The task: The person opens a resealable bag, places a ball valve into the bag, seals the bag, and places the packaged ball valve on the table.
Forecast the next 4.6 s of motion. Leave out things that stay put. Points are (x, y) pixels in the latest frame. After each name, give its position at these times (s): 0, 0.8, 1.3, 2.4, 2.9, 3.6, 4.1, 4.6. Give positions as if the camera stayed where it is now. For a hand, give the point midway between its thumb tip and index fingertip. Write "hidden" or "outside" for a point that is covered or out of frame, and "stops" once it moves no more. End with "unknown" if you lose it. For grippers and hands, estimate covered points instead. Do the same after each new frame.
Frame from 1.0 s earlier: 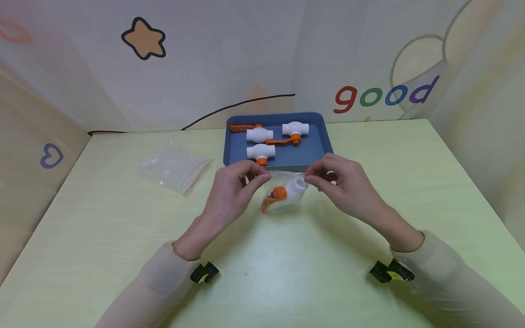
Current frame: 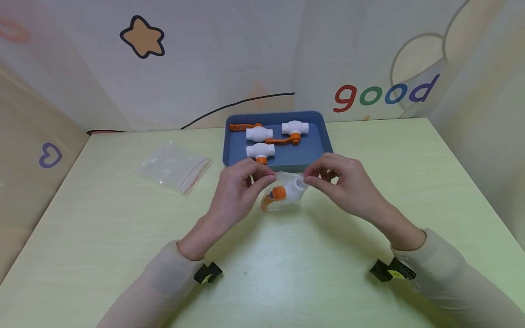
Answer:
left hand: (277, 177) (276, 176) (276, 176) (280, 177) (282, 178) (286, 179) stops

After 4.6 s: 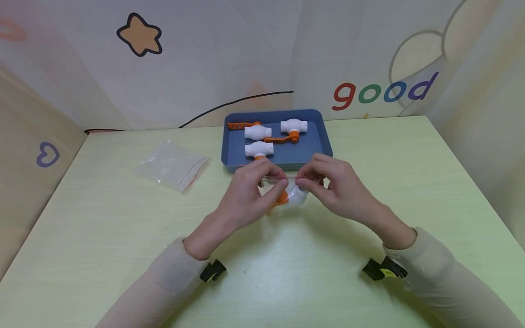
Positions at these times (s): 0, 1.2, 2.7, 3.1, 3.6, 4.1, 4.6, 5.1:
clear zip bag containing a white and orange ball valve: (290, 193) (289, 194) (284, 185) (287, 183) (291, 187) (305, 180) (335, 170) (361, 160)
left hand: (287, 181) (285, 181) (279, 170) (276, 168) (280, 172) (279, 177) (273, 187) (270, 195)
right hand: (299, 182) (296, 183) (292, 183) (287, 185) (291, 186) (306, 180) (334, 171) (358, 161)

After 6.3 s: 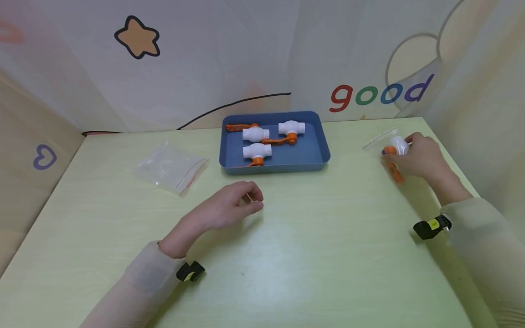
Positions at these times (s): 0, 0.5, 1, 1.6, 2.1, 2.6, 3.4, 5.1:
empty clear zip bag with red seal: (172, 169) (172, 169) (172, 169) (172, 169) (172, 169) (172, 169) (174, 168) (184, 171)
left hand: (264, 202) (265, 204) (264, 205) (259, 198) (242, 182) (204, 161) (200, 175) (206, 170)
right hand: (389, 152) (388, 150) (356, 161) (330, 183) (326, 187) stops

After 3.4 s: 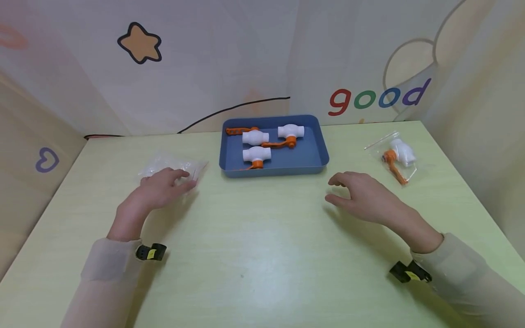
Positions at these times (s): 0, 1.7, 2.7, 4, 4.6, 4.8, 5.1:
empty clear zip bag with red seal: (175, 170) (184, 173) (190, 178) (243, 197) (264, 201) (265, 202) (268, 203)
left hand: (200, 177) (206, 172) (211, 176) (262, 196) (279, 204) stops

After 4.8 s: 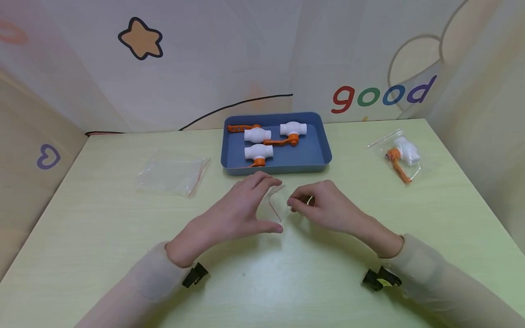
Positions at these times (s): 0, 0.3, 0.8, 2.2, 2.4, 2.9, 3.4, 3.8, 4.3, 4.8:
left hand: (283, 204) (283, 201) (275, 200) (272, 202) (272, 201) (268, 200) (268, 200) (271, 199) (270, 199) (267, 198)
right hand: (289, 203) (291, 199) (295, 194) (286, 195) (285, 194) (286, 194) (286, 196) (284, 196) (289, 194) (302, 168)

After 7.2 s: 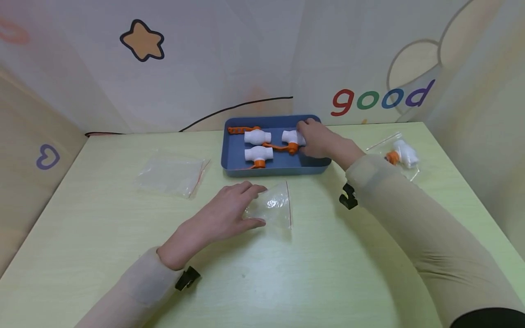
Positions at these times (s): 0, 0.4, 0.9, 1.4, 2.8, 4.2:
empty clear zip bag with red seal: (270, 205) (269, 207) (269, 208) (270, 207) (260, 196) (257, 190)
white ball valve with orange handle: (294, 139) (294, 141) (293, 143) (293, 137) (309, 140) (303, 171)
left hand: (268, 205) (267, 205) (267, 206) (267, 206) (259, 196) (257, 191)
right hand: (299, 142) (302, 143) (302, 144) (302, 139) (320, 138) (314, 165)

